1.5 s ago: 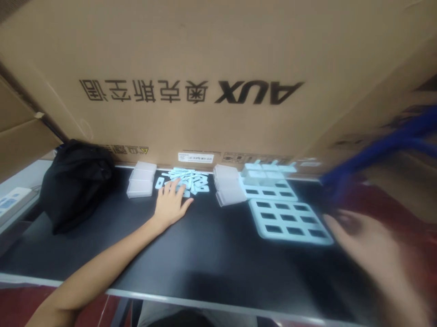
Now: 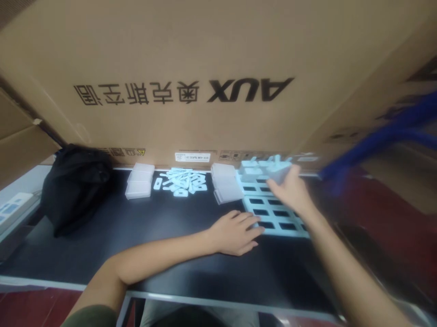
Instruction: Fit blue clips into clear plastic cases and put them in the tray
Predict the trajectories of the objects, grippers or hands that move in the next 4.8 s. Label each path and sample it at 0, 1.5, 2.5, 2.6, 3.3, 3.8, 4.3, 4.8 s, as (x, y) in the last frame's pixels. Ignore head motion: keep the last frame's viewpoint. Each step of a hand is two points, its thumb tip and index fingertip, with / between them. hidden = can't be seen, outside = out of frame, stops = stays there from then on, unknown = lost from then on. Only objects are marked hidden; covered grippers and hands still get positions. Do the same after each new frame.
clear plastic case: (280, 174) (231, 174) hidden hidden hidden hidden hidden hidden
clear plastic case: (252, 176) hidden (251, 178) (251, 179) (238, 180) (225, 198) (220, 205) (215, 208)
blue clip with stem: (253, 170) hidden (253, 171) (253, 171) (234, 172) (219, 195) (213, 201) (185, 181)
left hand: (258, 244)/(262, 229) (187, 200)/(186, 193) (189, 205)/(191, 203) (189, 205)/(191, 203) (203, 183)/(200, 170) (184, 172)/(185, 171) (200, 194)/(198, 187) (190, 178)/(185, 189)
right hand: (266, 179)/(280, 168) (227, 182)/(226, 170) (241, 180)/(249, 180) (241, 179)/(249, 181) (232, 188)/(239, 176) (217, 203)/(223, 191) (213, 209)/(217, 195) (206, 213)/(211, 196)

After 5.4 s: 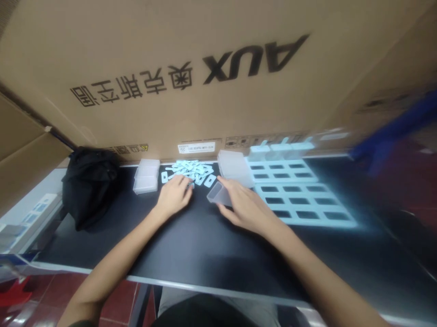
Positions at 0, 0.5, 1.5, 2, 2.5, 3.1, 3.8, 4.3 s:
clear plastic case: (220, 193) (248, 179) hidden hidden hidden hidden hidden hidden
clear plastic case: (301, 152) (301, 152) (301, 152) (300, 153) (323, 142) (231, 201) (227, 215) (219, 218)
blue clip with stem: (302, 145) (302, 145) (302, 145) (302, 146) (331, 133) (221, 193) (218, 204) (209, 209)
left hand: (191, 185)/(192, 182) (210, 195)/(211, 188) (208, 196)/(207, 194) (207, 197)/(206, 195) (207, 193)/(206, 192) (201, 178)/(201, 181) (220, 207)/(217, 217) (209, 211)/(207, 219)
right hand: (222, 202)/(215, 177) (246, 187)/(241, 168) (288, 160)/(297, 157) (286, 151)/(305, 157) (302, 146)/(316, 141) (233, 210)/(236, 204) (228, 224)/(230, 214) (222, 226)/(224, 216)

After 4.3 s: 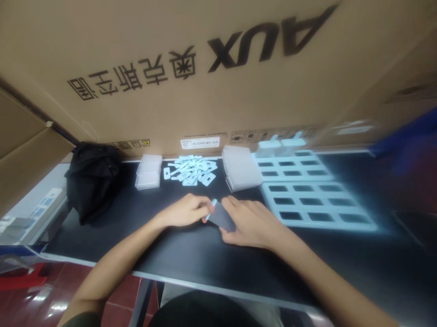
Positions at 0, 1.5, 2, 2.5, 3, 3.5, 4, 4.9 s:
clear plastic case: (222, 217) (219, 216) (153, 157) stops
clear plastic case: (293, 149) (293, 149) (293, 149) (293, 149) (293, 149) (292, 148) (302, 143) (229, 218)
blue clip with stem: (294, 142) (294, 142) (294, 142) (294, 142) (294, 142) (293, 141) (307, 134) (218, 212)
left hand: (211, 209)/(209, 218) (206, 225)/(211, 214) (149, 163)/(144, 156) (146, 162)/(142, 157) (146, 161)/(145, 156) (193, 208)/(194, 208) (199, 216)/(200, 216) (194, 175)/(189, 178)
right hand: (225, 226)/(227, 215) (219, 225)/(220, 210) (221, 212)/(220, 197) (221, 212)/(222, 201) (291, 154)/(302, 145) (275, 150)/(289, 154) (283, 143)/(304, 144) (228, 226)/(232, 218)

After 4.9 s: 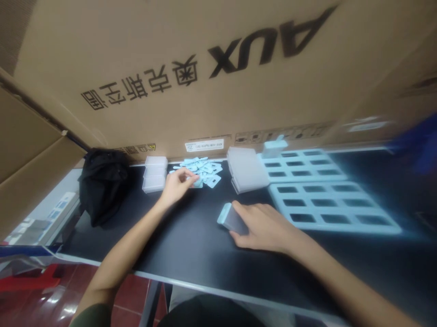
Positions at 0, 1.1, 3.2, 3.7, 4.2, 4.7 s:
clear plastic case: (236, 220) (234, 224) (152, 172) (152, 173) (152, 173) hidden
clear plastic case: (274, 152) (274, 152) (273, 152) (229, 149) (206, 158) (154, 180)
blue clip with stem: (224, 213) (212, 208) hidden hidden hidden hidden
blue clip with stem: (275, 144) (275, 144) (274, 143) (221, 144) (199, 164) hidden
left hand: (199, 178)/(194, 180) (218, 206)/(216, 200) (148, 176)/(148, 174) (165, 200)/(168, 199) (162, 199)/(163, 198) (146, 193)/(138, 178)
right hand: (235, 228)/(238, 220) (236, 234)/(238, 219) (260, 153)/(280, 150) (226, 156)/(232, 142) (199, 163)/(207, 145) (160, 186)/(159, 176)

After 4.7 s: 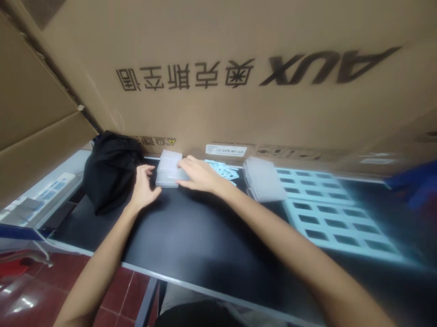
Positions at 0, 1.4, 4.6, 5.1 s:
left hand: (159, 186)/(154, 169) (179, 198)/(184, 193) (236, 225)/(241, 216) (241, 224)/(243, 214)
right hand: (179, 182)/(179, 171) (382, 226)/(380, 228) (244, 176)/(250, 156) unknown

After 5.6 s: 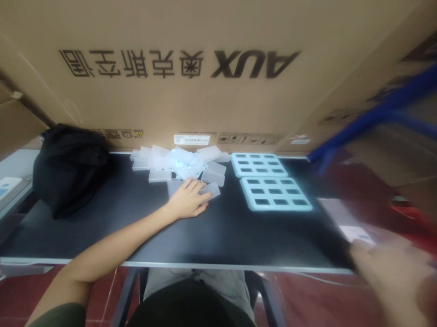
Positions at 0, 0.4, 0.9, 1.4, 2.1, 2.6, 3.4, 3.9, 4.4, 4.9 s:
smartphone: (352, 229) (340, 214) hidden hidden (353, 229) stops
clear plastic case: (210, 154) (210, 154) (210, 154) (210, 154) (210, 154) (209, 159) (215, 162) (219, 165) (225, 161) (223, 166)
clear plastic case: (210, 191) (210, 191) (210, 191) (210, 191) (194, 200) (192, 201) (207, 201) (203, 197) (196, 192) (196, 192)
clear plastic case: hidden hidden hidden hidden hidden hidden hidden hidden (182, 179) (153, 198)
left hand: (207, 204)/(208, 196) (207, 204)/(209, 196) (207, 204)/(209, 196) (207, 204)/(209, 196) (190, 211)/(190, 199) (188, 212)/(190, 200) (205, 214)/(209, 199) (200, 208)/(206, 194) (179, 190)/(179, 177) (146, 209)/(159, 198)
right hand: (352, 230)/(366, 216) (337, 214)/(349, 203) unknown

